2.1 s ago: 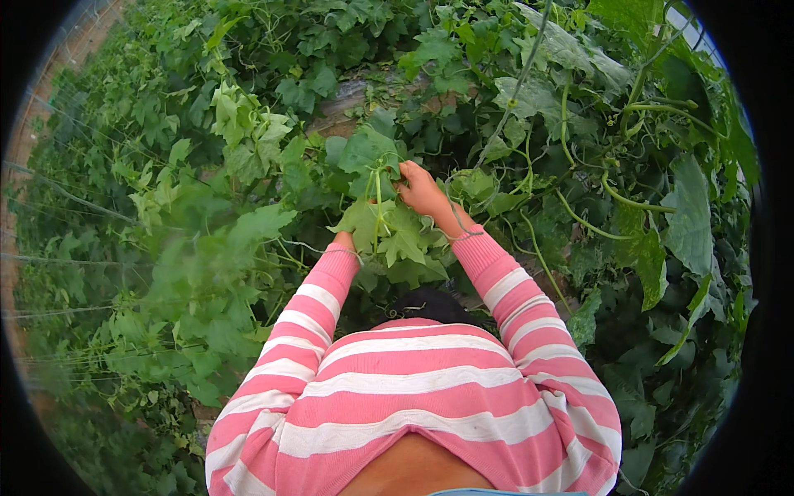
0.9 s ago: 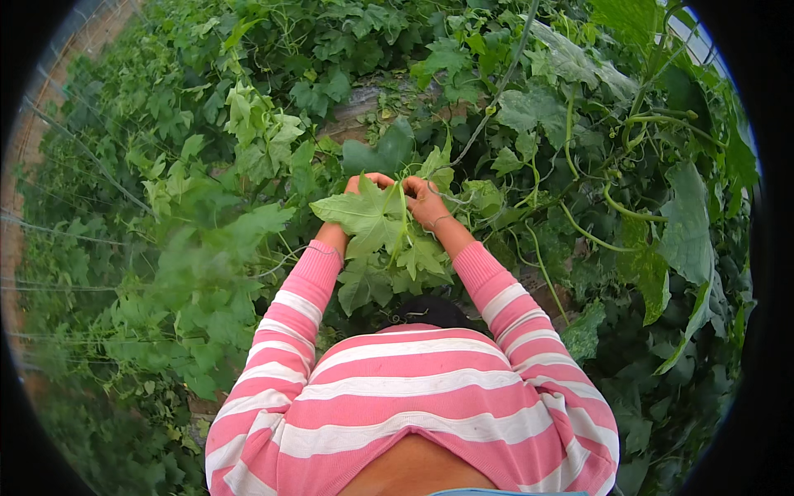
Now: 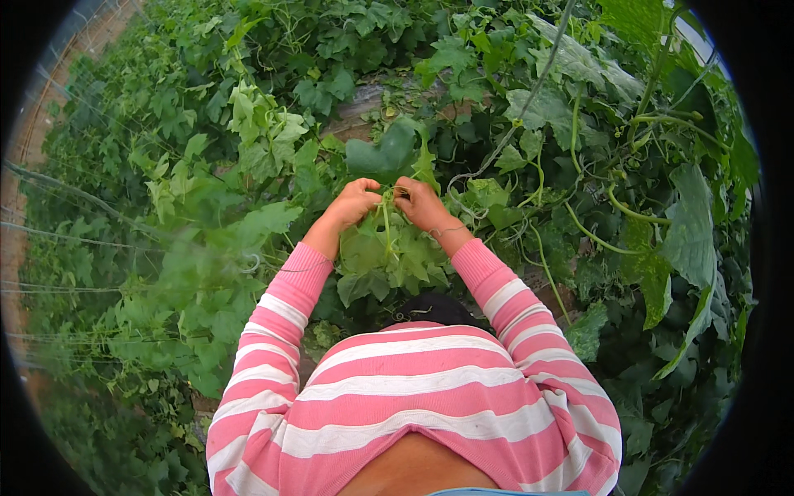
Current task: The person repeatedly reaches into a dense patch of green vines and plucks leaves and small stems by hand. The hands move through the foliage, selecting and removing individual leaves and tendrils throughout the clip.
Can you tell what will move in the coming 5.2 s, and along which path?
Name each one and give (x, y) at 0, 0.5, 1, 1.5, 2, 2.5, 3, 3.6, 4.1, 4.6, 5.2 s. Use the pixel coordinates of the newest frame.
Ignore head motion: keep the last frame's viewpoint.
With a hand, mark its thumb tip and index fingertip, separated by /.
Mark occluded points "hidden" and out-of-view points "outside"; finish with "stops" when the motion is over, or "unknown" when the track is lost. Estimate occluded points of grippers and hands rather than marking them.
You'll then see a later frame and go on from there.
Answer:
leafy green vine shoot: (386, 211) (392, 193) (410, 187) (401, 191) (397, 184) (389, 156) (405, 143) (390, 124) (380, 111) (386, 88) (365, 82)
left hand: (378, 196)/(374, 184) (388, 180)/(399, 177) (397, 173)/(403, 172) (392, 172)/(398, 174) (390, 169)/(395, 170) (370, 148)/(375, 149) (393, 159)/(393, 146) (383, 137)/(386, 138) (374, 119)/(377, 120) (377, 93)/(378, 96) (356, 87)/(356, 86)
right hand: (399, 200)/(402, 195) (395, 192)/(392, 180) (402, 191)/(395, 170) (404, 163)/(389, 160) (397, 169)/(397, 161) (444, 121)/(449, 110) (412, 140)/(407, 142) (392, 129)/(393, 127) (381, 117)/(384, 115) (396, 80)/(395, 83) outside

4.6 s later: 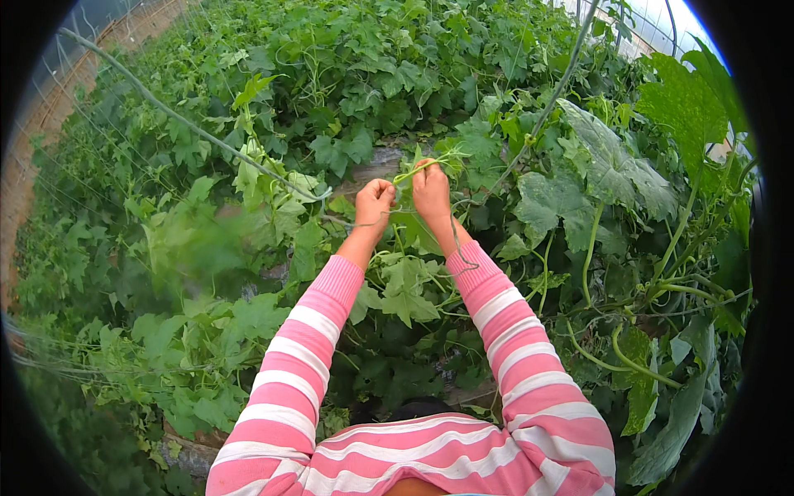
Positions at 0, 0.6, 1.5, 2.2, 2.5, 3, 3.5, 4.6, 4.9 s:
leafy green vine shoot: (402, 179) (384, 162) (435, 160) (443, 156) (456, 149) (455, 140) (449, 152) (427, 171) (429, 196)
thin support string: hidden hidden (408, 108) (406, 106) (414, 78) (418, 67) (414, 90) hidden hidden
left hand: (391, 184)/(392, 186) (369, 172)/(370, 170) (410, 161)/(411, 162) (416, 154)/(416, 156) (416, 150)/(420, 153) (405, 140)/(414, 140) (402, 152)/(401, 154) (393, 151)/(396, 148) (394, 156)/(397, 153)
right hand: (414, 171)/(413, 173) (413, 68)/(436, 58) (420, 175)/(423, 177) (422, 154)/(425, 153) (422, 142)/(426, 142) (416, 141)/(412, 140) (416, 154)/(414, 154) (398, 143)/(395, 129) (471, 210)/(469, 210)

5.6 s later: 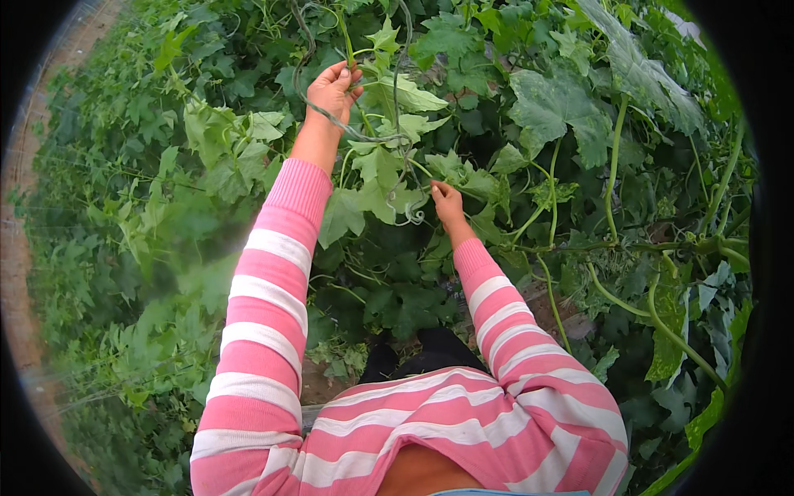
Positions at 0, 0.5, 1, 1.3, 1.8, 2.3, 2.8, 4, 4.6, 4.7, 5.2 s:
leafy green vine shoot: (365, 99) (150, 397) stops
leafy green vine shoot: (447, 177) (412, 163) (412, 206) (409, 229) (421, 230) (397, 226) (404, 216) (396, 213) (362, 202) (359, 203) (383, 216)
left hand: (347, 69)/(344, 61) (390, 194)/(391, 185) (386, 217)/(385, 212) (383, 228)/(383, 224) (387, 235)/(390, 228) (373, 226)/(372, 223) (383, 238)/(382, 235) (364, 225)/(366, 215) (365, 233)/(368, 224) (368, 235)/(372, 227) (341, 230)/(339, 223)
right hand: (430, 188)/(430, 182) (402, 184)/(396, 179) (402, 212)/(400, 215) (393, 226)/(392, 224) (394, 235)/(404, 234) (401, 236)/(407, 234) (408, 212)/(407, 209) (394, 224)/(390, 221) (389, 225)/(390, 199) (376, 223)/(378, 206) (395, 214)/(385, 220)

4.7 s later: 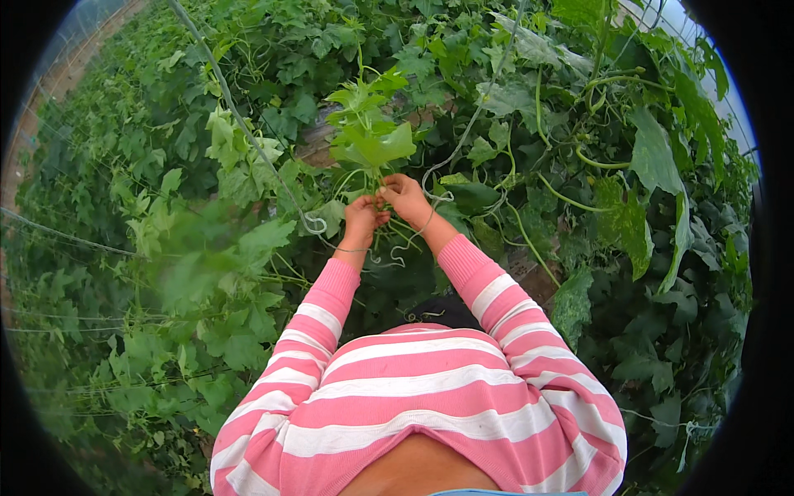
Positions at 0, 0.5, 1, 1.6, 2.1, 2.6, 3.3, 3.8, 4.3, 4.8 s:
leafy green vine shoot: (375, 166) (399, 161) (390, 159) (401, 159) (388, 156) (396, 159) (363, 153) (362, 160) (370, 157) (376, 149)
grey-green knotted cord: (491, 84) (491, 84) (491, 84) (491, 84) (491, 84) (491, 84) (491, 84) (491, 84) (491, 84) (515, 105)
left hand: (375, 207)/(378, 199) (351, 211)/(349, 204) (384, 173)/(383, 162) (384, 173)/(381, 164) (369, 171)/(369, 167) (294, 173)/(296, 171) (359, 160)/(363, 155) (370, 176)/(363, 164) (368, 177)/(364, 170) (375, 173)/(372, 159)
right hand: (383, 190)/(382, 180) (399, 176)/(392, 183) (394, 183)/(388, 190) (401, 178)/(395, 184) (400, 176)/(394, 186) (406, 178)/(397, 186) (396, 186)/(391, 197) (368, 167)/(375, 169) (398, 170)/(395, 174) (494, 169)/(470, 194)

